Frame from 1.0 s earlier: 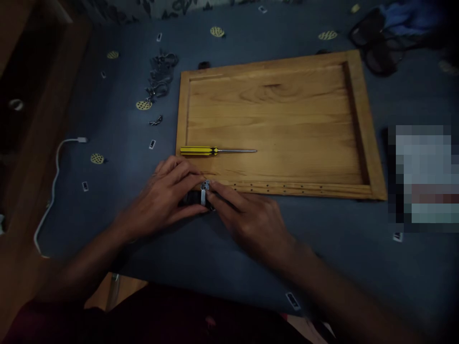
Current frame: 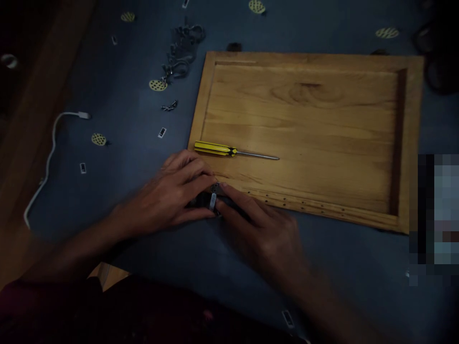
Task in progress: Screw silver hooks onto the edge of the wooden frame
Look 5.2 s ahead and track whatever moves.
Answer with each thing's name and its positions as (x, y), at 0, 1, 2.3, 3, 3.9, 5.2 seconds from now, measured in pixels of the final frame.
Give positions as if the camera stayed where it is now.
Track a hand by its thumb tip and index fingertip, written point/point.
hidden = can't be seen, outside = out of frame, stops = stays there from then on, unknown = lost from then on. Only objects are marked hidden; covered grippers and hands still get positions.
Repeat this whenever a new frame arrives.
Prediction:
silver double hook: (212, 198) (213, 198) (213, 198) (214, 197) (213, 197) (206, 190)
left hand: (216, 211)/(218, 185) (217, 212)/(219, 189) (219, 214)/(221, 188) (218, 213)/(220, 187) (219, 217)/(219, 185) (179, 138)/(172, 147)

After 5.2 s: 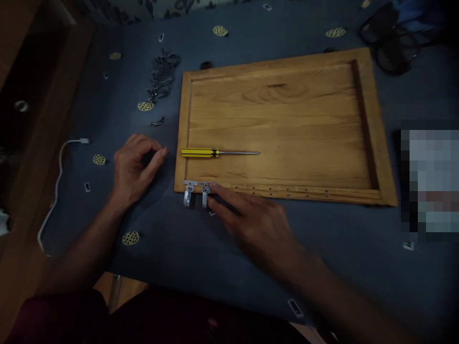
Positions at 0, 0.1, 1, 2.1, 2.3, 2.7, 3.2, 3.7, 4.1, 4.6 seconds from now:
left hand: (166, 149)/(163, 157) (166, 148)/(162, 157) (148, 138)/(155, 129) (146, 122)/(159, 123) (144, 123)/(157, 124) (148, 123)/(157, 127) (152, 131)/(159, 131) (160, 133)/(155, 123) (159, 133)/(155, 122) (144, 132)/(152, 133)

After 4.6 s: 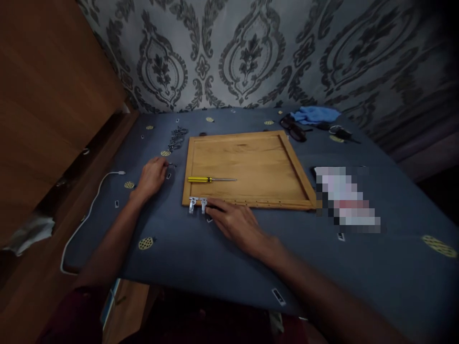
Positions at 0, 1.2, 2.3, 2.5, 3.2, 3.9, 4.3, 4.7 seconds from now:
left hand: (165, 166)/(169, 168) (205, 196)/(206, 198) (208, 198)/(207, 198) (208, 198)/(208, 196) (209, 199)/(209, 197) (209, 207)/(202, 196) (211, 218)/(206, 199) (210, 214)/(205, 200)

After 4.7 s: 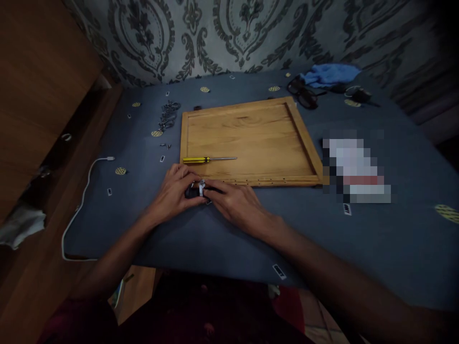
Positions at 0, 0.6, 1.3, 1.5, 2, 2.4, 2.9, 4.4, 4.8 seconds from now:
yellow-handled screwdriver: (207, 160) (204, 160) (221, 142) (217, 156) (216, 158) (214, 159) (211, 163) (203, 166) (204, 166)
right hand: (211, 197)/(200, 193) (214, 167)/(200, 161) (213, 147)/(214, 143) (208, 159)/(219, 161) (207, 164)/(217, 162) (205, 166)/(214, 164) (201, 169)/(210, 166) (183, 174)/(200, 167) (185, 172)/(205, 164)

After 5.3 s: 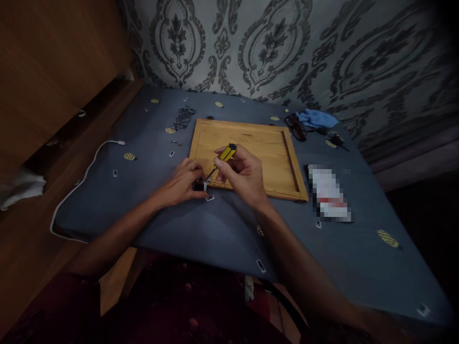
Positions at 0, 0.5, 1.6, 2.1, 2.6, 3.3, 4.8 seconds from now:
right hand: (210, 161)/(216, 156) (213, 157)/(225, 160) (212, 161)/(217, 161) (213, 162)/(215, 160) (211, 165)/(215, 159) (217, 155)/(227, 162) (211, 164)/(216, 164)

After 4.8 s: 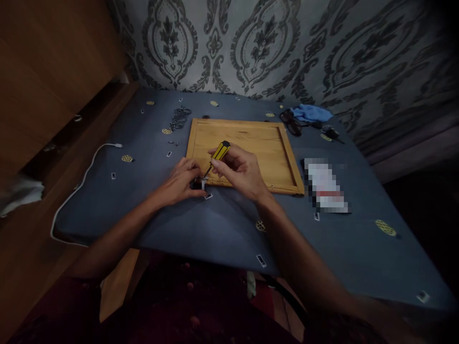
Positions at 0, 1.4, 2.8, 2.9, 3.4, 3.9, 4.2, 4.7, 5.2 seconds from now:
right hand: (207, 162)/(212, 162) (206, 164)/(217, 159) (211, 156)/(222, 158) (210, 156)/(220, 158) (208, 160)/(220, 160) (208, 161)/(213, 162) (208, 161)/(216, 155) (212, 156)/(214, 152) (209, 159)/(211, 154)

